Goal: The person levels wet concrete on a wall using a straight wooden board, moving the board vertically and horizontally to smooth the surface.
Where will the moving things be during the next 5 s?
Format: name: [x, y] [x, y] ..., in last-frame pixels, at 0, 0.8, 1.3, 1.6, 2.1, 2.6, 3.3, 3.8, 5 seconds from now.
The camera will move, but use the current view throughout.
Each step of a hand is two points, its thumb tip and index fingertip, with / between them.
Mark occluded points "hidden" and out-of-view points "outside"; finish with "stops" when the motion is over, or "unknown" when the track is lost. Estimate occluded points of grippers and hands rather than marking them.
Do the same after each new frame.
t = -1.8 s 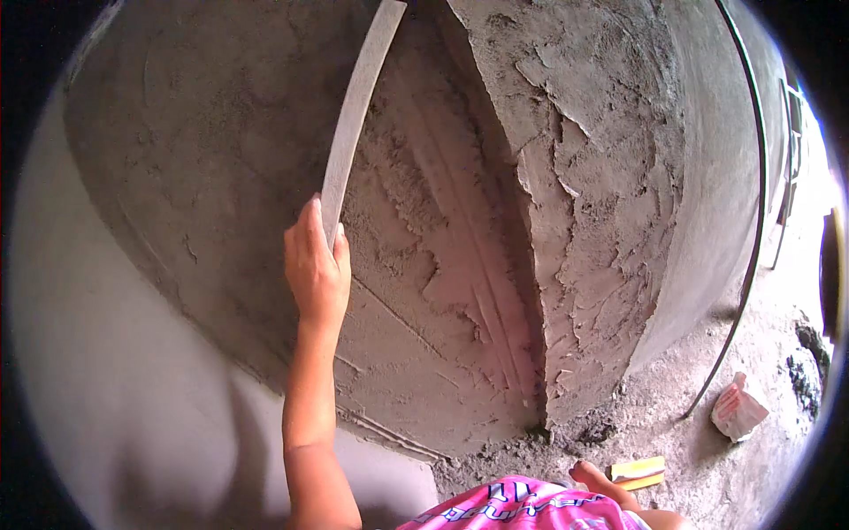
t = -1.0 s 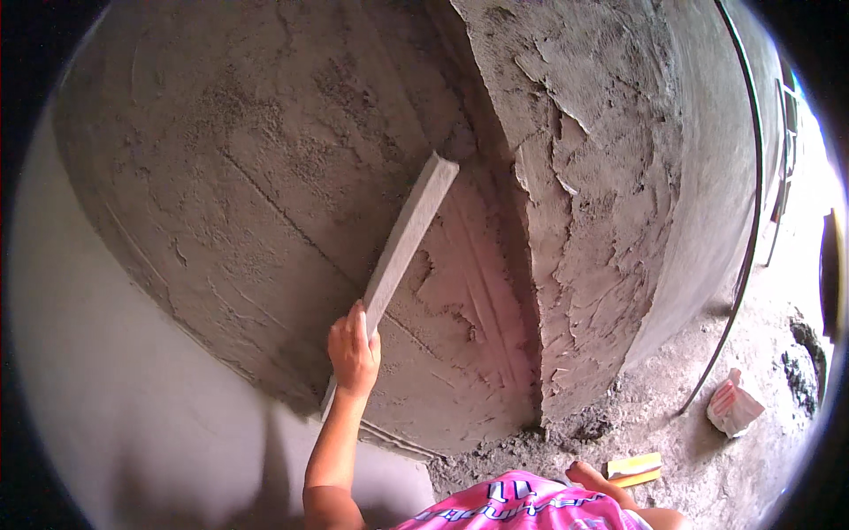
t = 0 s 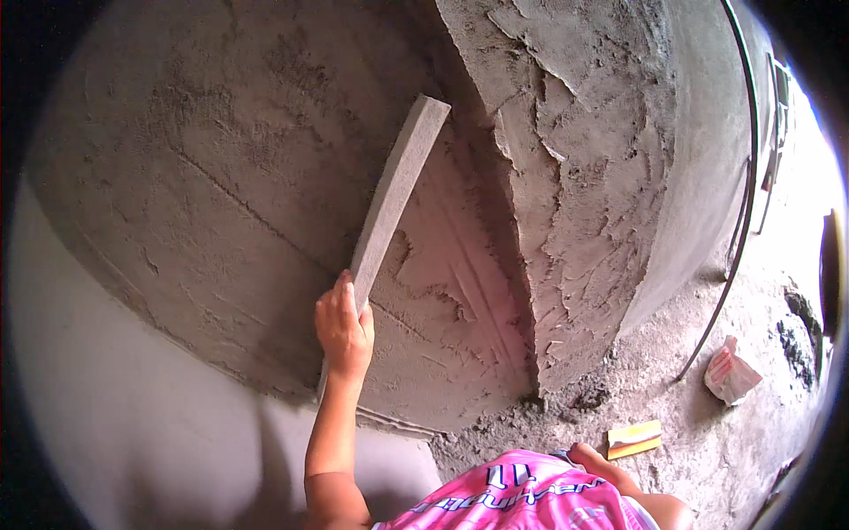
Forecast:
long straight wooden board: [369, 258] [369, 284] [389, 287] [422, 309] [428, 366] [418, 368] [368, 368] [354, 327] [352, 316]
left hand: [363, 301]/[347, 279] [357, 324]/[341, 308] [377, 326]/[366, 308] [409, 336]/[405, 321] [415, 384]/[419, 371] [401, 388]/[402, 375] [380, 383]/[396, 366] [329, 343]/[350, 327] [327, 328]/[335, 316]
right hand: [572, 455]/[568, 456] [576, 456]/[577, 454] [573, 458]/[573, 457] [594, 455]/[594, 453] [568, 451]/[569, 451] [521, 428]/[523, 422] [487, 427]/[482, 414] [442, 323]/[422, 336] [441, 299]/[418, 319]

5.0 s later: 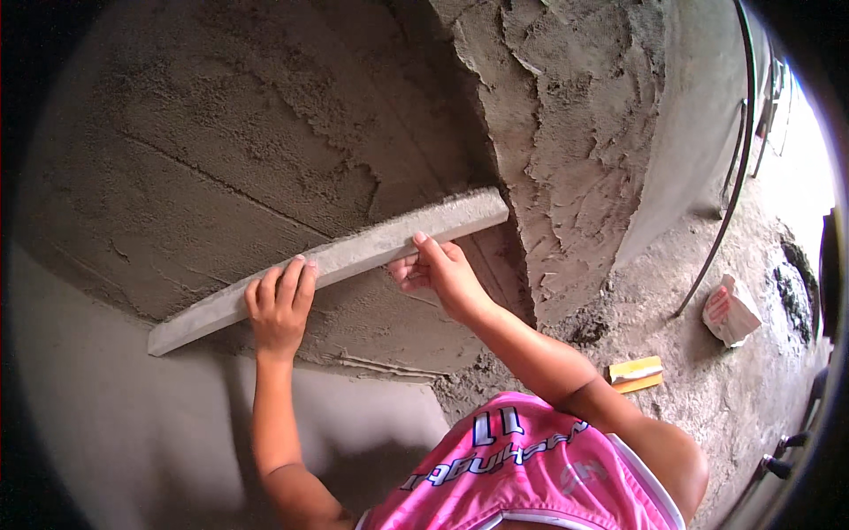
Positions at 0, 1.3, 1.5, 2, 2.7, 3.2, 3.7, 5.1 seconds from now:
long straight wooden board: [326, 262] [299, 89] [293, 97] [292, 136] [302, 191] [242, 148] [274, 144] [303, 80]
left hand: [303, 280]/[308, 265] [169, 104]/[174, 81] [182, 114]/[183, 89] [211, 143]/[216, 129] [290, 218]/[307, 192] [199, 173]/[209, 148] [196, 157]/[205, 136] unknown
right hand: [420, 233]/[398, 258] [414, 97]/[396, 63] [420, 104]/[404, 73] [441, 152]/[421, 119] [478, 220]/[466, 189] [430, 142]/[409, 109] [437, 146]/[415, 115] [400, 86]/[383, 56]

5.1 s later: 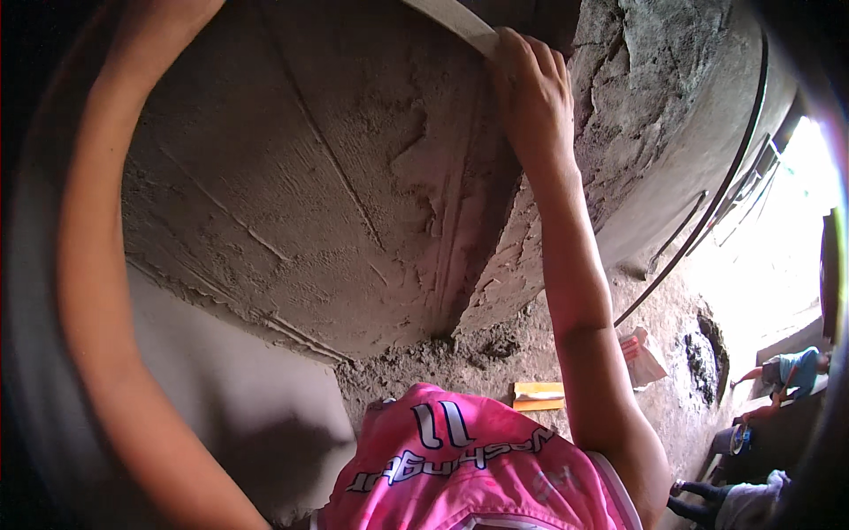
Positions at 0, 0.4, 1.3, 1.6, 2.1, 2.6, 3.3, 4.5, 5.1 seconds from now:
long straight wooden board: [418, 4] [342, 23] [305, 152] [302, 157] [298, 110] [304, 150] [299, 151] [356, 333] [281, 366]
right hand: [500, 62]/[507, 31] [497, 122]/[503, 90] [474, 220]/[478, 194] [477, 217]/[479, 192] [474, 197]/[475, 168] [472, 213]/[475, 186] [466, 225]/[469, 200] [450, 350]/[448, 337] [421, 386]/[422, 374]

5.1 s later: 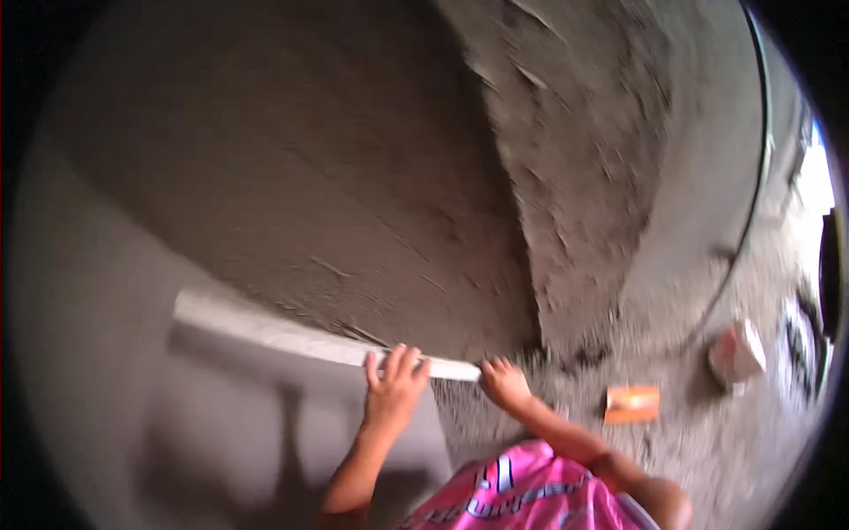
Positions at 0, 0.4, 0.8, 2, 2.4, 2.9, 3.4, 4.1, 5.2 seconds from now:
long straight wooden board: [352, 351] [307, 246] [268, 203] outside hidden hidden hidden [460, 309] [479, 406]
left hand: [412, 380]/[424, 363] [425, 380]/[368, 374] [381, 325]/[340, 325] [372, 376]/[355, 362] [357, 381]/[343, 367] [335, 353]/[317, 342] [343, 357]/[327, 349] [402, 332]/[402, 319] [437, 395]/[442, 413]
right hand: [485, 379]/[486, 367] [445, 384]/[449, 375] [410, 351]/[401, 324] [247, 22]/outside unknown

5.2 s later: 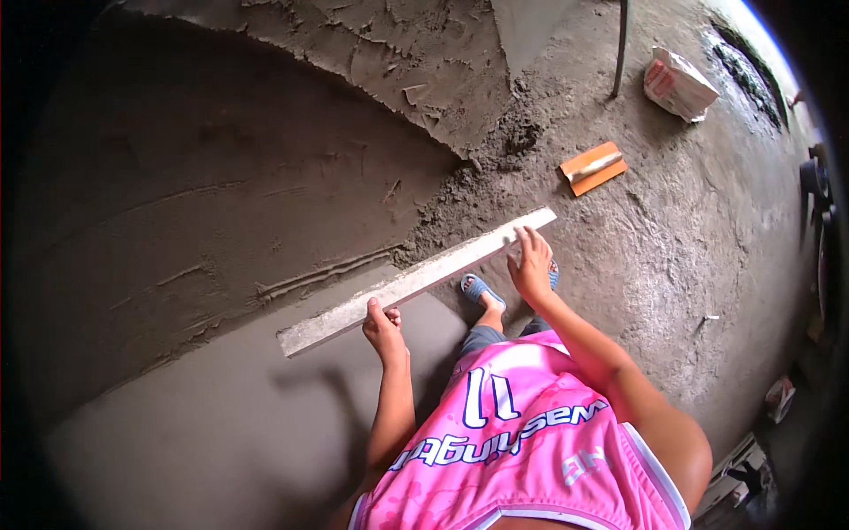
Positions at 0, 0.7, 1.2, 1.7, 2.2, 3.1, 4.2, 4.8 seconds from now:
long straight wooden board: [422, 277] [345, 251] [334, 223] [345, 220] [339, 218] [313, 206] [260, 204] [297, 207]
left hand: [371, 299]/[391, 312] [295, 282]/[311, 289] [292, 251]/[306, 257] [317, 238]/[329, 247] [312, 238]/[325, 246] [269, 240]/[285, 248] [184, 275]/[202, 273] [248, 248]/[264, 253]
right hand: [512, 257]/[521, 229] [395, 219]/[395, 228] [375, 193]/[373, 200] [391, 189]/[389, 193] [386, 182]/[381, 189] [357, 172]/[361, 180] [288, 178]/[296, 184] [341, 173]/[343, 176]

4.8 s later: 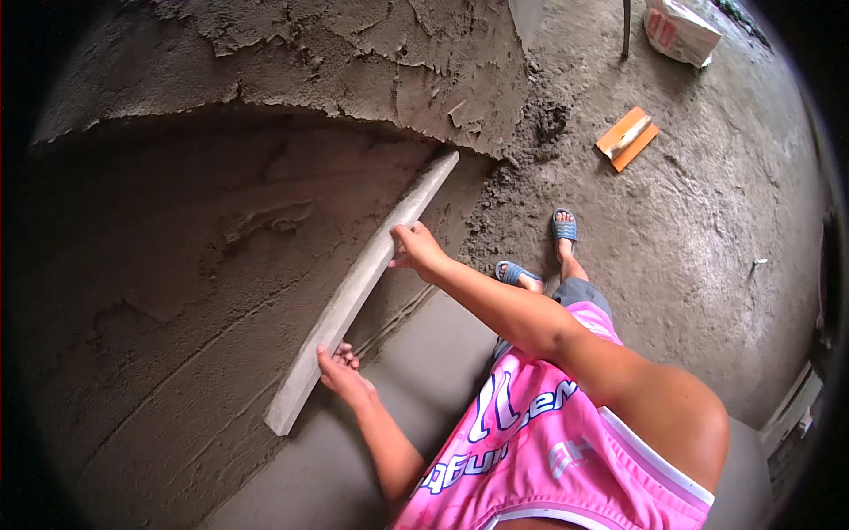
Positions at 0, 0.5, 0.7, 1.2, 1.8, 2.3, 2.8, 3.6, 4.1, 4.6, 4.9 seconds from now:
long straight wooden board: [356, 285] [337, 300] [321, 302] [350, 296] [318, 314] [326, 319] [308, 322] [264, 339] [208, 342] [294, 342] [266, 334]
left hand: [316, 348]/[335, 346] [287, 381]/[305, 372] [269, 401]/[287, 388] [308, 362]/[324, 357] [264, 403]/[281, 390] [275, 398]/[295, 390] [256, 413]/[274, 402] [221, 451]/[237, 436] [190, 492]/[204, 473] [235, 429]/[253, 420] [211, 433]/[232, 418]
right hand: [392, 230]/[393, 230] [368, 246]/[372, 244] [346, 262]/[351, 257] [384, 239]/[387, 239] [345, 263]/[353, 262] [363, 265]/[366, 263] [339, 268]/[349, 267] [275, 307]/[287, 298] [191, 371]/[201, 351] [353, 259]/[348, 269] [309, 246]/[310, 259]

